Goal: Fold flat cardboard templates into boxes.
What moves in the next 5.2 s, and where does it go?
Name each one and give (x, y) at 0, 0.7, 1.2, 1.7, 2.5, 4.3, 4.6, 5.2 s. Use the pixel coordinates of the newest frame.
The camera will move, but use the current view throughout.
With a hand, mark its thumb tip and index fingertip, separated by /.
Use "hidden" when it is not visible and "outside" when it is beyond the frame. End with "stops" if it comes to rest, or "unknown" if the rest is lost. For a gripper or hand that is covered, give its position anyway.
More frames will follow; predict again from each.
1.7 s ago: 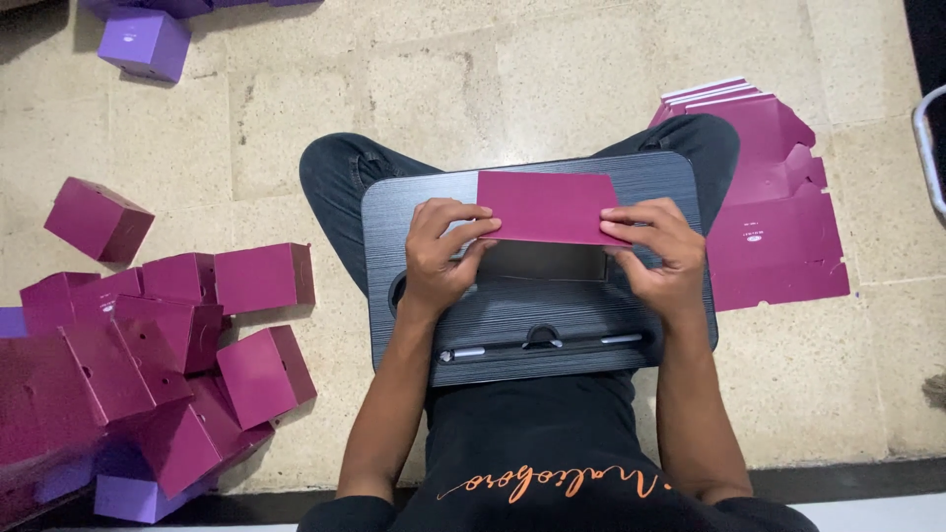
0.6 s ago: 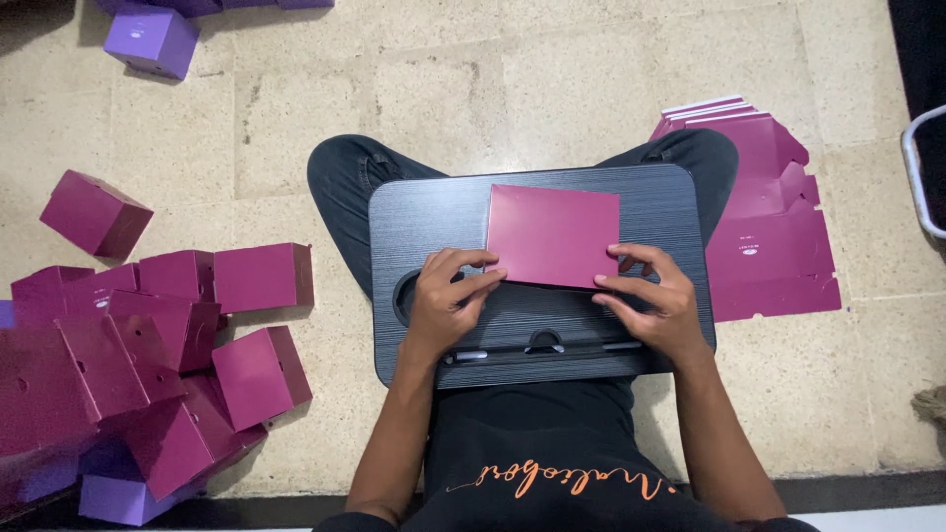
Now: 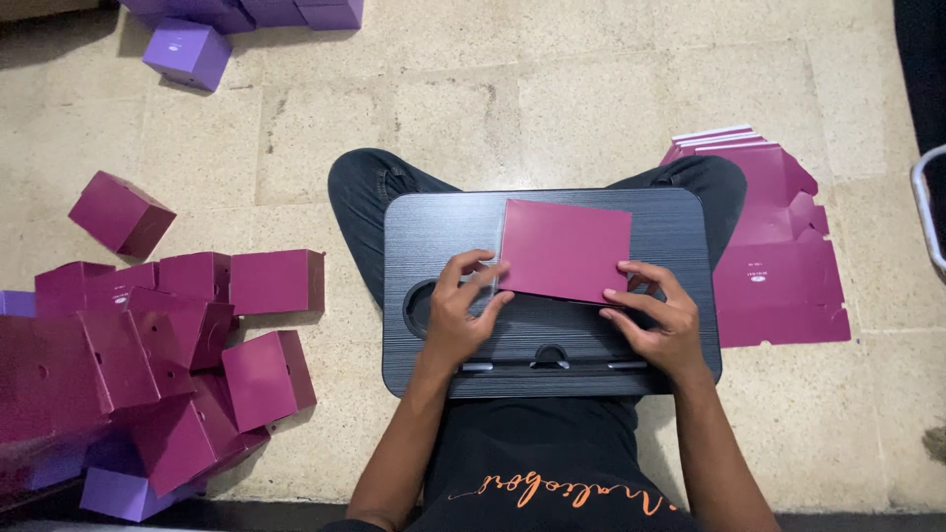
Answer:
magenta cardboard box: (565, 251) (569, 248) (570, 244) (567, 247) (526, 228) hidden hidden hidden
left hand: (512, 289)/(508, 265) (506, 280)/(504, 278) (516, 285)/(514, 278) (513, 290)/(508, 285) (538, 317)/(432, 220) unknown
right hand: (601, 305)/(604, 294) (602, 304)/(607, 293) (602, 299)/(608, 292) (606, 294)/(636, 255) (544, 310)/(611, 243) (541, 316)/(542, 268) (541, 312)/(538, 272) (543, 310)/(537, 277)

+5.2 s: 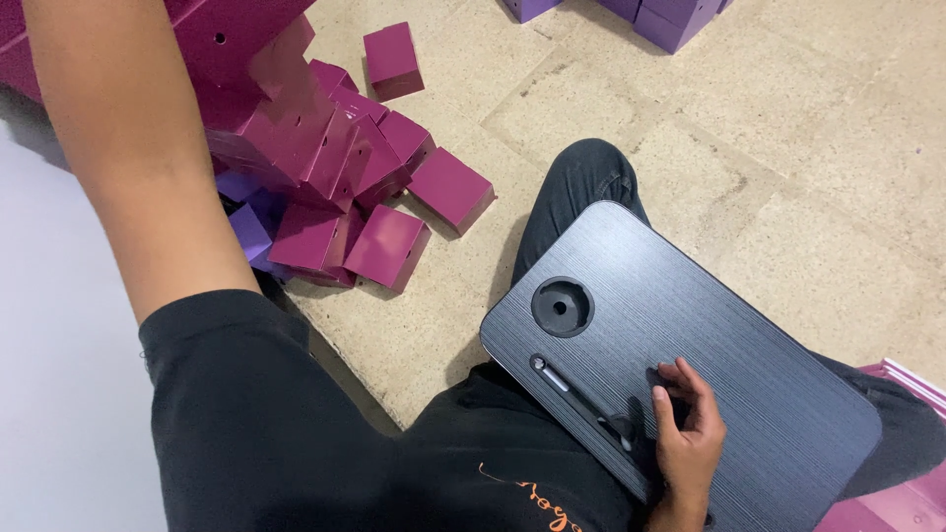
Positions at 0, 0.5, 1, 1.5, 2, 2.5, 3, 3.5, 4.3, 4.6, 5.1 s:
left hand: (410, 85)/outside (447, 139)/(480, 18) (624, 329)/(652, 273) (632, 334)/(658, 278) (633, 333)/(657, 278) (633, 332)/(658, 276) (632, 333)/(657, 278) (632, 332)/(656, 277) (632, 331)/(655, 277) (635, 333)/(661, 283) (649, 346)/(672, 296)
right hand: (659, 388)/(678, 359) (659, 388)/(677, 360) (658, 389)/(673, 363) (657, 387)/(668, 361) (655, 386)/(666, 360) (656, 385)/(666, 360) (656, 385)/(666, 360) (655, 384)/(666, 359) (719, 425)/(728, 404) outside (787, 509)/(845, 510)

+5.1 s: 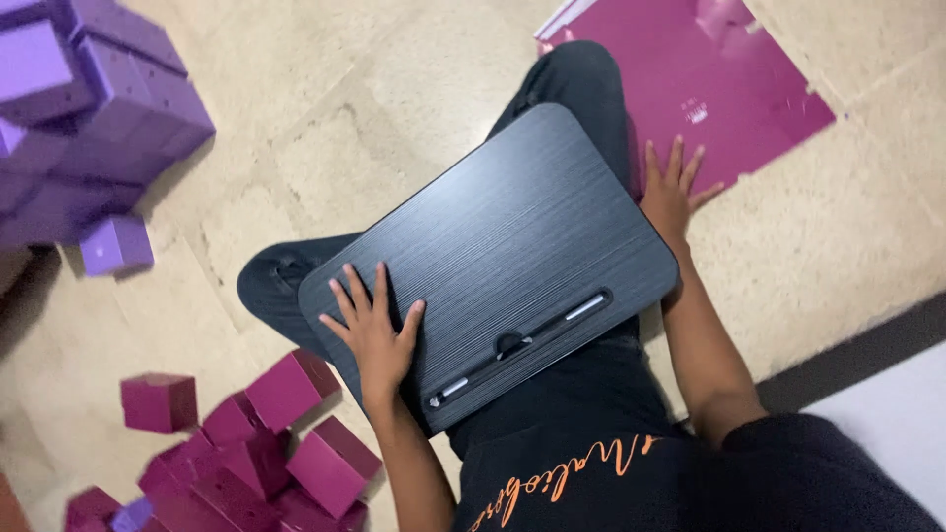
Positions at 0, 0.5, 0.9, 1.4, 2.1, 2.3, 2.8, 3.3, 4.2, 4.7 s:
magenta and grey cardboard template: (692, 81) (692, 81) (692, 81) (709, 83) (708, 79) (705, 81) (708, 77) (703, 64) (688, 70) outside
left hand: (423, 302)/(381, 265) (424, 297)/(382, 258) (420, 297)/(377, 257) (419, 300)/(378, 262) (416, 302)/(375, 263) (415, 301)/(374, 264) (416, 303)/(374, 264) (414, 304)/(373, 266) (412, 366)/(381, 321) (375, 381)/(335, 341)
right hand: (639, 186)/(647, 140) (643, 178)/(635, 147) (651, 156)/(652, 134) (638, 150)/(648, 140) (650, 148)/(668, 157) (666, 139)/(677, 155) (658, 140)/(668, 153) (654, 166)/(654, 163) (702, 118)/(717, 111) outside

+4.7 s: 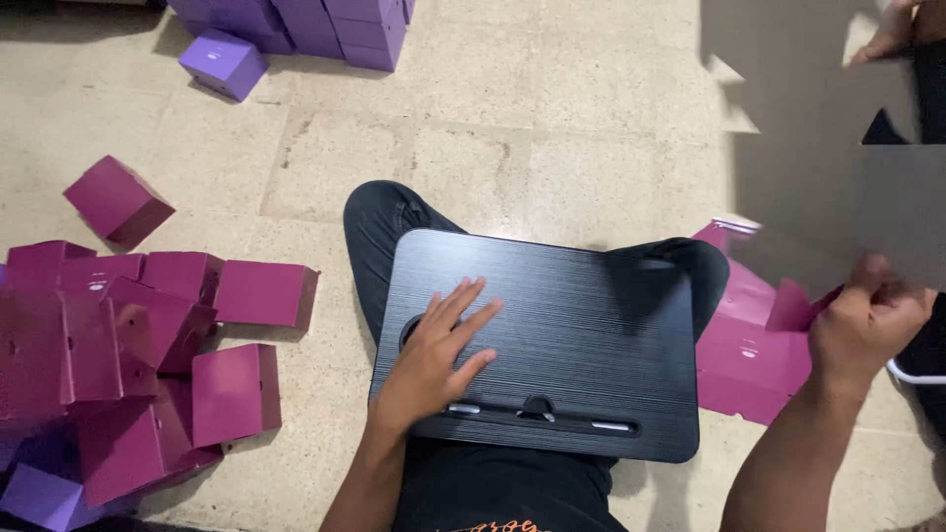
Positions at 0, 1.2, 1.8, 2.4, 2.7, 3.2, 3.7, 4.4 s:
magenta and grey cardboard template: (835, 155) (501, 320) (486, 296) (495, 308) (504, 304) (508, 292) (519, 277) (521, 279)
left hand: (495, 357)/(501, 305) (572, 447)/(570, 353) (536, 388)/(557, 336) (534, 385)/(522, 386) (540, 374)/(533, 363) (537, 388)/(541, 337) (553, 377)/(553, 320) (554, 376)/(555, 318)
right hand: (875, 256)/(880, 242) (614, 336)/(597, 362) (593, 335)/(581, 307) (585, 339)/(606, 333) (582, 319)/(595, 294) (539, 382)/(548, 361) (556, 369)/(562, 348) (599, 332)/(603, 316)

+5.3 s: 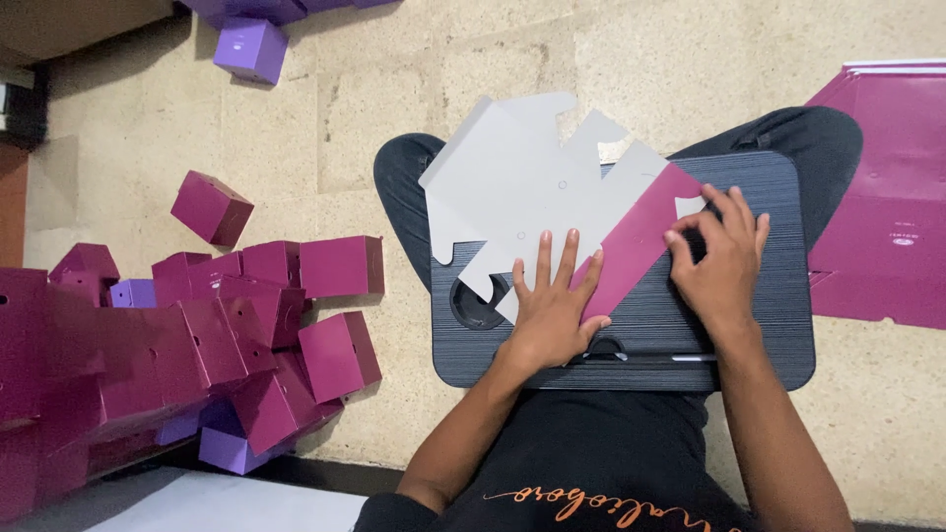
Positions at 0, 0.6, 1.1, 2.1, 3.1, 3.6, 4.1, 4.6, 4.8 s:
right hand: (663, 238)/(674, 237) (633, 278)/(632, 264) (656, 254)/(655, 239) (636, 278)/(631, 260) (663, 248)/(669, 227) (659, 249)/(663, 232) (669, 225)/(669, 221) (661, 226)/(669, 213) (660, 231)/(664, 215)

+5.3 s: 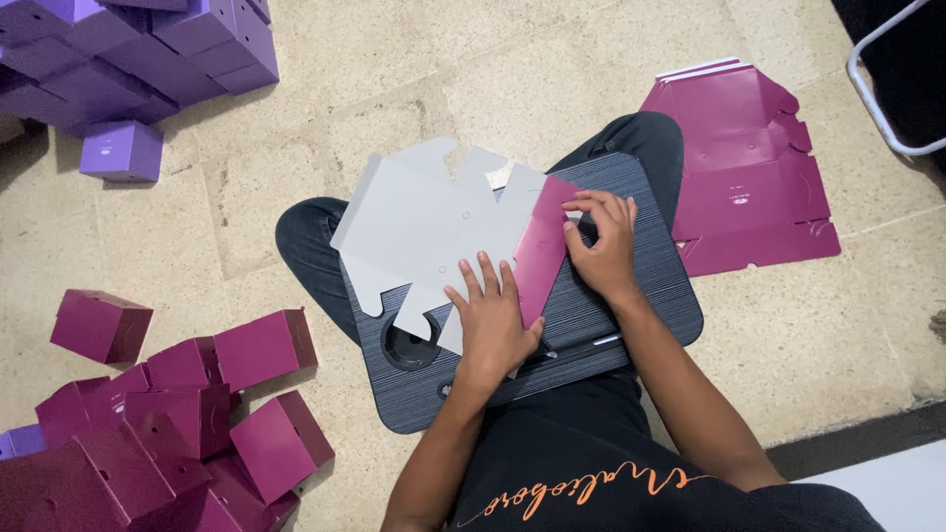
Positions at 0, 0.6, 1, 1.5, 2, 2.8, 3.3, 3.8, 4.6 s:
magenta and grey cardboard template: (458, 245) (462, 243) (503, 256) (508, 259) (502, 259) (503, 259) (503, 253) (510, 239) (511, 240)
left hand: (541, 325)/(504, 267) (502, 305)/(504, 281) (468, 283)/(479, 253) (487, 298)/(477, 259) (522, 311)/(504, 269) (529, 325)/(506, 268) (529, 330)/(505, 267) (530, 328)/(509, 258) (529, 328)/(509, 256)
right hand: (567, 224)/(564, 211) (591, 206)/(588, 199) (585, 208)/(586, 201) (564, 225)/(567, 212) (556, 239)/(555, 224) (530, 323)/(519, 297) (530, 326)/(516, 296) (531, 313)/(522, 288) (575, 240)/(575, 219)

